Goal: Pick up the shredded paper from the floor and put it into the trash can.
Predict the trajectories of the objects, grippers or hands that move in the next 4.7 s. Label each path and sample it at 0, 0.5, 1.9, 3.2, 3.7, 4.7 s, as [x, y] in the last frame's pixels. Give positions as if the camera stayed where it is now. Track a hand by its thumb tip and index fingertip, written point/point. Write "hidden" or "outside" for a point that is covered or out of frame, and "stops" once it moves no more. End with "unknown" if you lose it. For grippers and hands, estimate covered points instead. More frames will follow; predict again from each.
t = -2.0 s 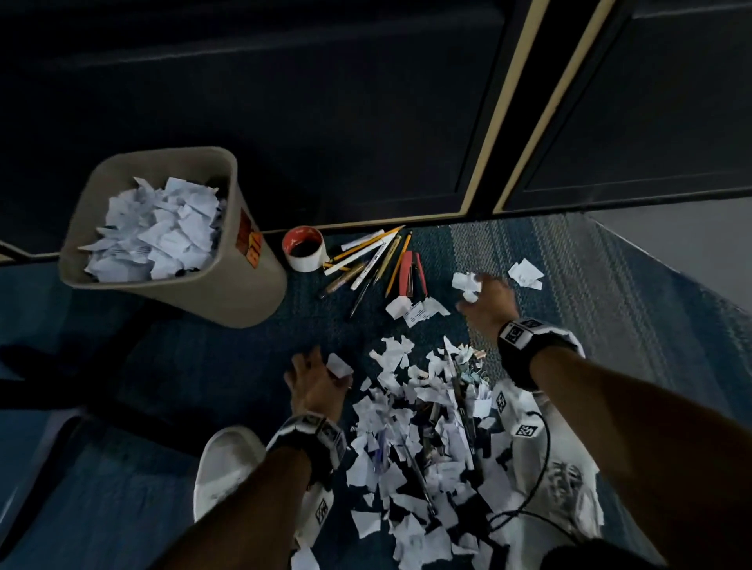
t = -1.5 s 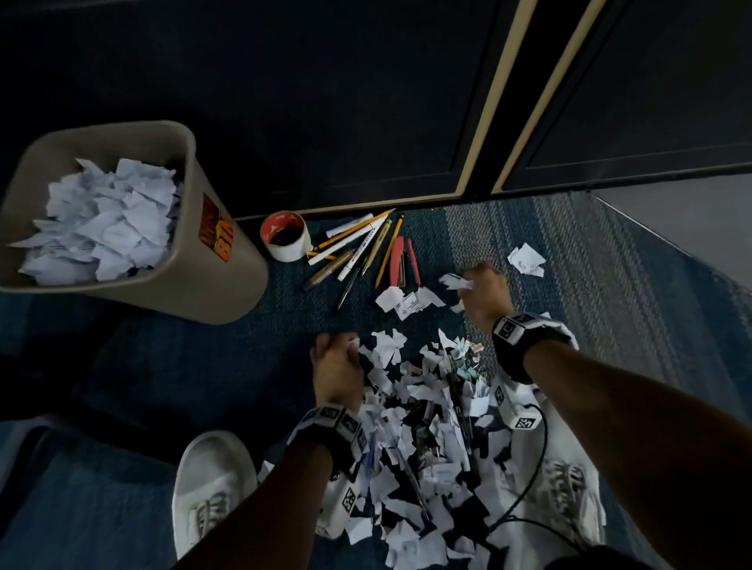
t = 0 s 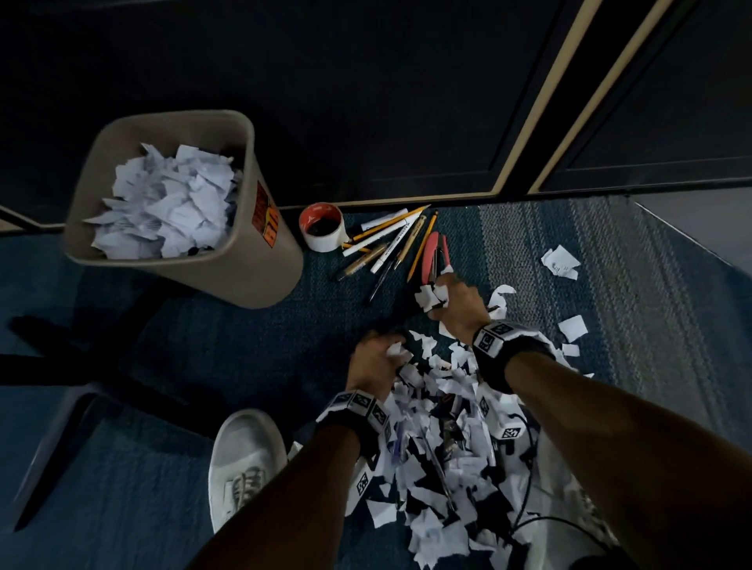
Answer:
handful of white paper scraps: [431, 297] [434, 277] hidden hidden hidden hidden
handful of white paper scraps: [398, 350] [400, 316] hidden hidden hidden hidden
handful of white paper scraps: hidden hidden hidden hidden [462, 369] [464, 323]
left hand: [406, 354]/[404, 338] [404, 316]/[399, 311] [84, 159]/[106, 138] [376, 429]/[403, 373] [380, 400]/[389, 402] [402, 361]/[404, 361]
right hand: [433, 314]/[439, 285] [430, 308]/[434, 304] [206, 135]/[192, 138] [449, 410]/[443, 374] [469, 378]/[457, 373] [453, 328]/[448, 329]

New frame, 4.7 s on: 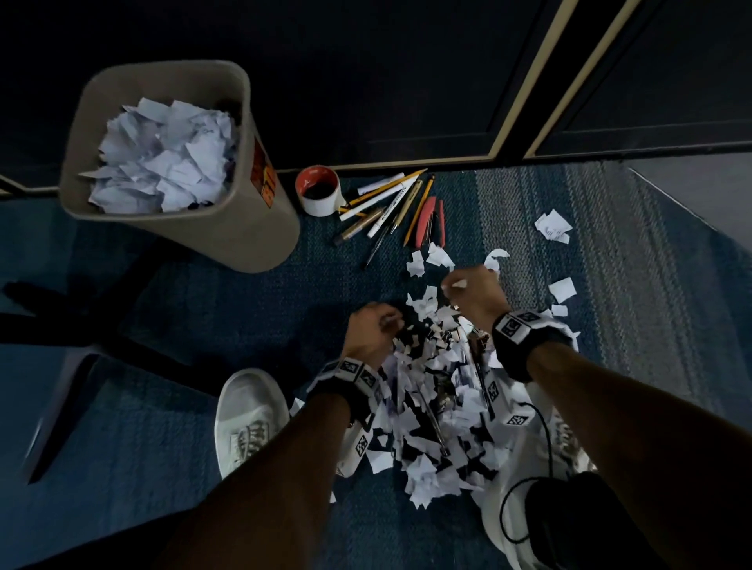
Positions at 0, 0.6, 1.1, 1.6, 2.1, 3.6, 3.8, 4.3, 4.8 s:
handful of white paper scraps: [458, 284] [423, 307] [401, 347] [421, 274] [320, 135] hidden hidden hidden hidden
left hand: [398, 321]/[401, 321] [373, 335]/[372, 314] [375, 339]/[388, 339] [391, 319]/[400, 329] [239, 153]/[251, 163] [332, 130]/[331, 140] [406, 217]/[393, 226] [405, 388]/[392, 401] [362, 425]/[375, 378]
right hand: [447, 290]/[443, 291] [417, 318]/[412, 320] [403, 348]/[399, 354] [428, 295]/[429, 288] [317, 143]/[312, 126] [408, 206]/[406, 204] [467, 293]/[466, 289] [431, 409]/[429, 401] [414, 488]/[418, 441]

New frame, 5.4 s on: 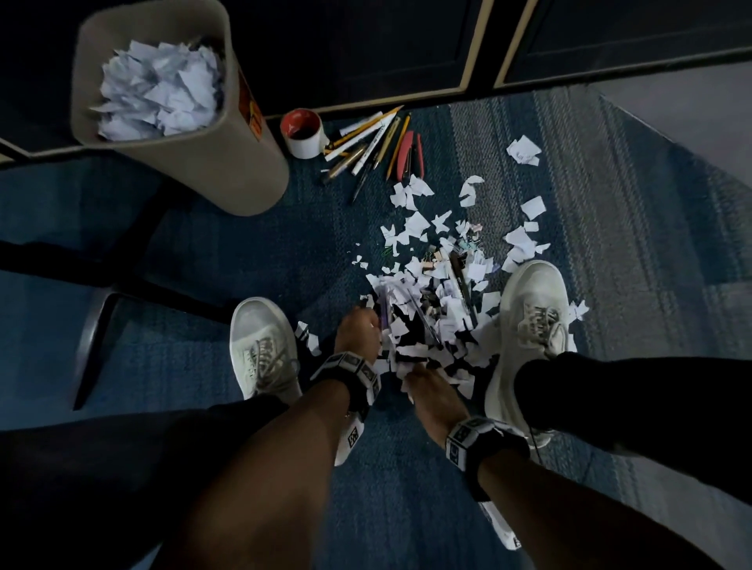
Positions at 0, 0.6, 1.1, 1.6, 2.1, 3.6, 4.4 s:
handful of white paper scraps: [407, 374] [420, 263] [416, 264] [410, 225] [396, 232] hidden hidden
left hand: [371, 327]/[379, 331] [411, 293]/[407, 278] [397, 281]/[397, 284] [374, 266]/[362, 247] [365, 262]/[374, 267] [77, 51]/[90, 23] [358, 123]/[349, 125]
right hand: [415, 385]/[408, 383] [425, 265]/[415, 256] [417, 269]/[412, 270] [400, 241]/[411, 213] [402, 232]/[395, 236] [155, 14]/[155, 18] [418, 179]/[420, 179]

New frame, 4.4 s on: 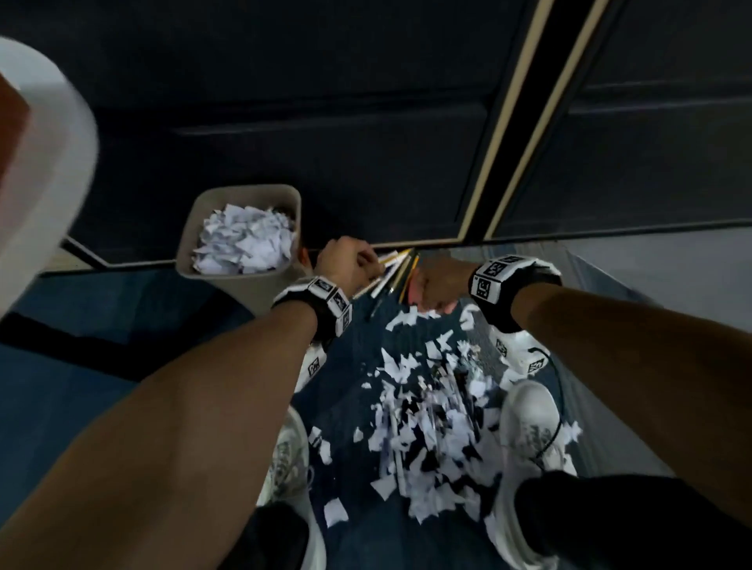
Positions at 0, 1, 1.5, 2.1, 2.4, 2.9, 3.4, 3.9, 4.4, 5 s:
handful of white paper scraps: hidden hidden hidden [454, 413] [441, 389] [438, 393] [430, 300] [296, 208] hidden hidden
handful of white paper scraps: hidden hidden hidden [424, 459] [419, 410] [418, 412] [372, 309] [245, 227] hidden hidden
left hand: [385, 269]/[378, 270] [428, 484]/[420, 459] [435, 522]/[423, 462] [419, 452]/[425, 456] [428, 415]/[421, 403] [415, 405]/[419, 401] [371, 295]/[375, 297] [246, 233]/[255, 234] [204, 216]/[211, 195] [357, 238]/[362, 235]
right hand: [428, 311]/[429, 311] [451, 449]/[449, 439] [437, 466]/[444, 465] [458, 413]/[458, 411] [459, 396]/[454, 383] [439, 401]/[438, 393] [433, 311]/[434, 301] [300, 219]/[307, 219] [263, 206]/[249, 184] [413, 213]/[404, 215]

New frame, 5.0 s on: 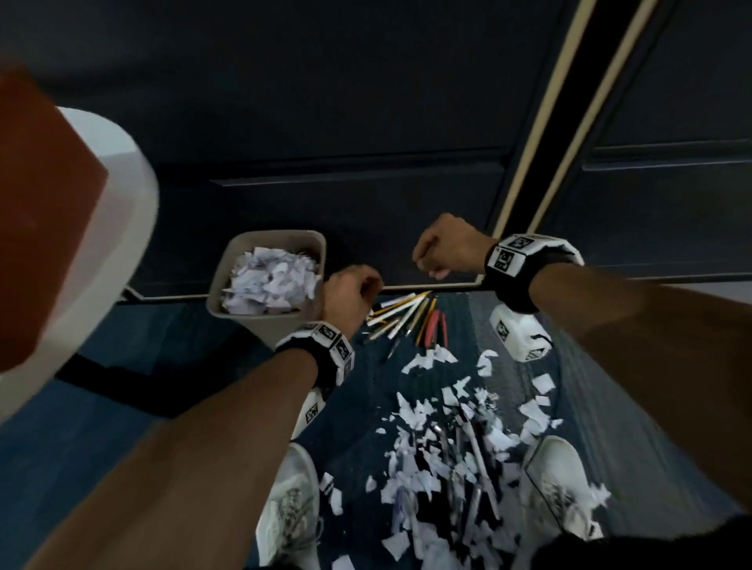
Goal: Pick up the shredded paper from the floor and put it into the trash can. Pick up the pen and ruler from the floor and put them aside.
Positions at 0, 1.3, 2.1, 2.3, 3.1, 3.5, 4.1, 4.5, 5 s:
handful of white paper scraps: hidden [507, 324] [523, 330] [516, 333] [494, 322] [489, 325] [519, 352] [509, 349] [460, 388]
handful of white paper scraps: [429, 358] [435, 356] [443, 355] [446, 355] [444, 354] [437, 355] [437, 351] [414, 366] [423, 363]
left hand: [378, 286]/[383, 284] [416, 363]/[417, 364] [436, 365]/[436, 368] [445, 367]/[446, 363] [441, 358]/[441, 359] [439, 359]/[433, 349] [440, 354]/[434, 354] [416, 365]/[404, 361] [419, 374]/[420, 374]
right hand: [432, 264]/[423, 266] [513, 336]/[503, 341] [489, 360]/[484, 364] [508, 340]/[512, 344] [492, 329]/[497, 310] [484, 332]/[486, 328] [510, 359]/[520, 348] [499, 352]/[503, 350] [455, 397]/[453, 392]

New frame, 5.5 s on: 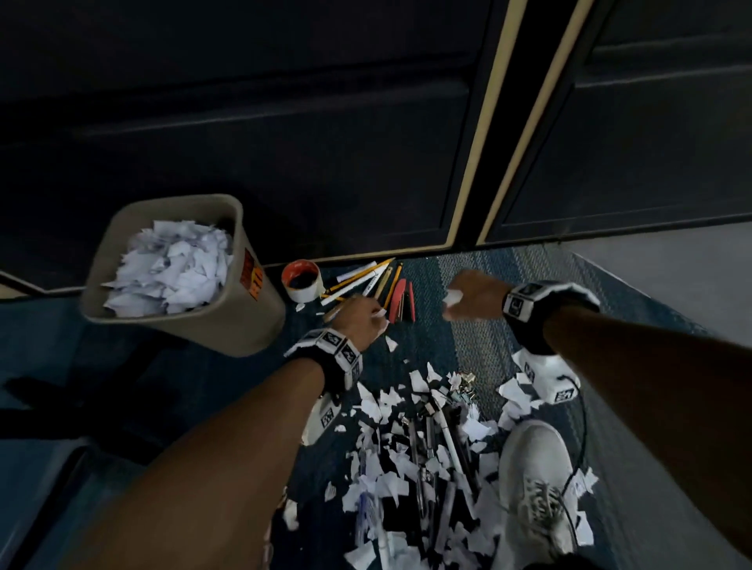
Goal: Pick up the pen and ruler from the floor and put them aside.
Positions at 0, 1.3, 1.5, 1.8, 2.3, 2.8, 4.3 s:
bunch of white and black pens: [449, 447] [449, 447] [449, 447] [449, 447] [449, 447] [440, 436] [419, 391]
left hand: [382, 316]/[374, 329] [126, 258]/[139, 239] [245, 297]/[250, 292] [356, 457]/[356, 470] [430, 489]/[412, 492] [414, 460]/[409, 445] [414, 389]/[423, 400]
right hand: [442, 311]/[451, 286] [215, 245]/[209, 228] [295, 306]/[280, 303] [425, 472]/[420, 473] [429, 511]/[449, 529] [451, 461]/[457, 474] [426, 408]/[419, 406]

